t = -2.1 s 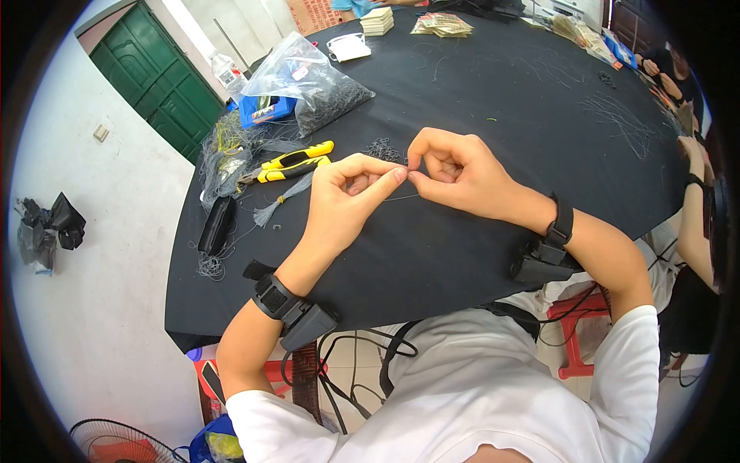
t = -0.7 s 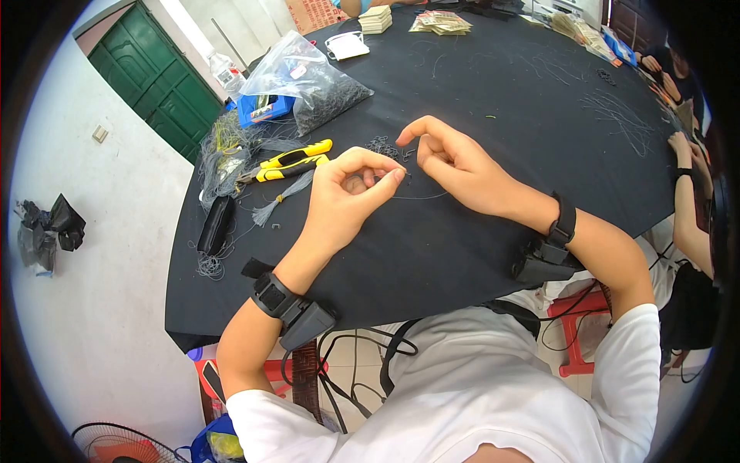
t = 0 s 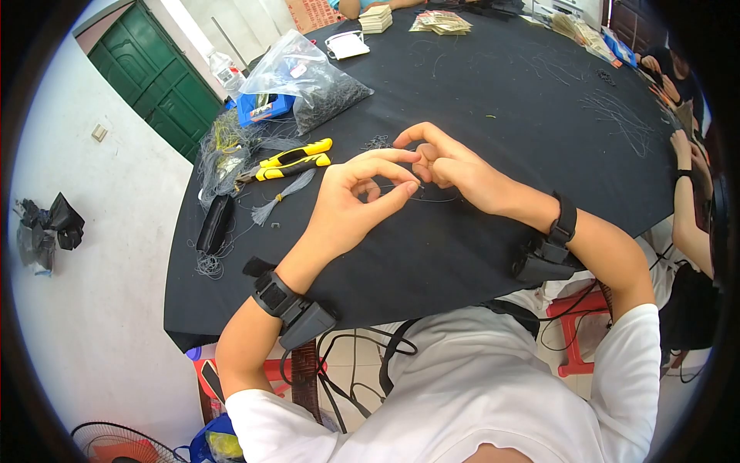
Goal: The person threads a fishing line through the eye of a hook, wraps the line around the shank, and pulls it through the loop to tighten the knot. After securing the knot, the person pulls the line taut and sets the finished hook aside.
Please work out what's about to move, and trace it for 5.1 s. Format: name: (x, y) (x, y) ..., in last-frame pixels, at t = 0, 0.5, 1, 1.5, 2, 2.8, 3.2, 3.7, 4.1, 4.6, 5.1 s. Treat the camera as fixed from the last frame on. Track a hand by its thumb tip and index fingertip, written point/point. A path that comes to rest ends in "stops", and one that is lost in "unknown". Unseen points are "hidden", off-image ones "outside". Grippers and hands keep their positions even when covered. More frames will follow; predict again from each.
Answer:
thin gray fishing line: (435, 200) (432, 200) (425, 195) (427, 198) (429, 200) (423, 178) (421, 180) (420, 188) (417, 191) (418, 196) (406, 199)
small metal fishing hook: (421, 185) (418, 179) hidden hidden hidden (405, 147) (404, 153) (404, 158) (403, 157) (402, 157) (396, 157)
left hand: (407, 191)/(412, 183) (408, 184)/(412, 178) (406, 183)/(412, 178) (410, 192)/(418, 185) (404, 184)/(410, 176) (389, 166)/(393, 156) (390, 169)/(396, 158) (391, 170)/(395, 160) (390, 171)/(395, 160) (388, 172)/(392, 161) (387, 166)/(388, 156)
right hand: (428, 167)/(403, 148) (426, 172)/(400, 154) (423, 185)/(397, 168) (411, 155)/(397, 178) (418, 165)/(406, 166) (420, 147)/(425, 148) (417, 154)/(419, 153) (415, 160)/(416, 158) (414, 161)/(414, 160) (416, 154)/(415, 157) (408, 178)/(409, 181)

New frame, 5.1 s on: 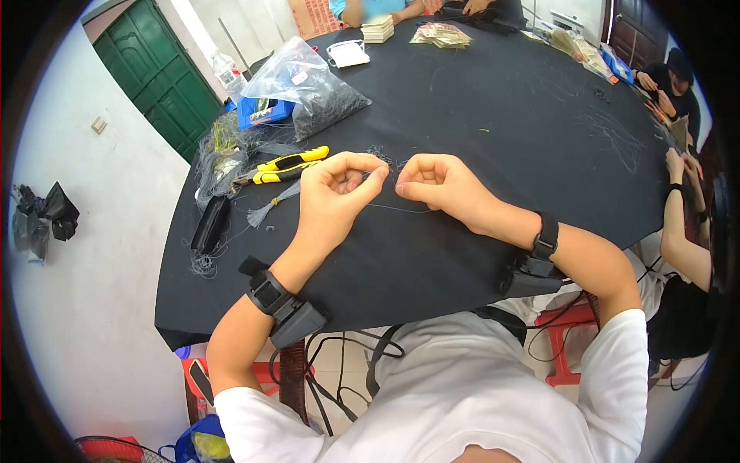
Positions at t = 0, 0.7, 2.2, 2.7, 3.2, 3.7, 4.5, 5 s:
thin gray fishing line: (398, 208) (394, 193) (414, 202) (398, 220) (405, 189) (409, 176) (396, 192) (411, 175)
small metal fishing hook: (391, 168) (392, 167) (404, 179) (401, 169) (404, 177) (412, 187) (400, 171) (417, 192)
left hand: (382, 176)/(382, 166) (383, 173)/(385, 164) (390, 189)/(395, 174) (389, 178)/(391, 164) (393, 186)/(396, 171) (396, 188)/(400, 174) (386, 176)/(388, 163) (403, 193)/(406, 181)
right hand: (401, 188)/(401, 191) (412, 187)/(415, 181) (410, 169)/(410, 168) (401, 204)/(408, 202) (414, 181)/(414, 171) (414, 161)/(416, 158) (408, 205)/(418, 199) (414, 163)/(420, 160)

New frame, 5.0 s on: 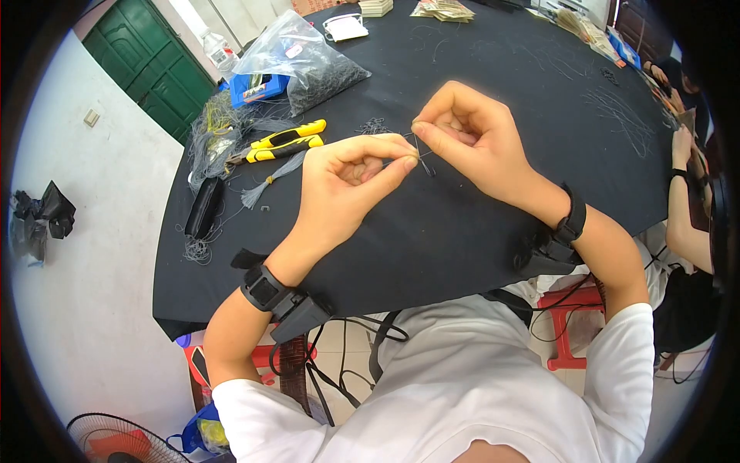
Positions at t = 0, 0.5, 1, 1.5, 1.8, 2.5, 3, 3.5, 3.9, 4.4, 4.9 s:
thin gray fishing line: (417, 147) (397, 172) (413, 155) (404, 167) (389, 177) (419, 151) (395, 183) (411, 157) (422, 159) (394, 173) (422, 152)
small metal fishing hook: (424, 166) (404, 142) (412, 150) (410, 155) (399, 143) (421, 162) (404, 143) (412, 153) (419, 161) (401, 143) (425, 167)
left hand: (408, 167)/(412, 153) (389, 147)/(391, 132) (403, 159)/(405, 146) (397, 156)/(402, 143) (388, 146)/(389, 132) (408, 160)/(410, 148) (392, 147)/(394, 136) (405, 159)/(407, 149) (405, 160)/(407, 147) (390, 146)/(390, 137) (412, 164)/(414, 152)
right hand: (420, 133)/(427, 130) (407, 162)/(418, 164) (420, 150)/(428, 143) (410, 149)/(416, 150) (410, 175)/(418, 171) (420, 134)/(423, 128) (406, 166)/(415, 166) (419, 156)/(423, 148) (414, 138)/(417, 136) (408, 185)/(415, 177) (419, 131)/(421, 128)

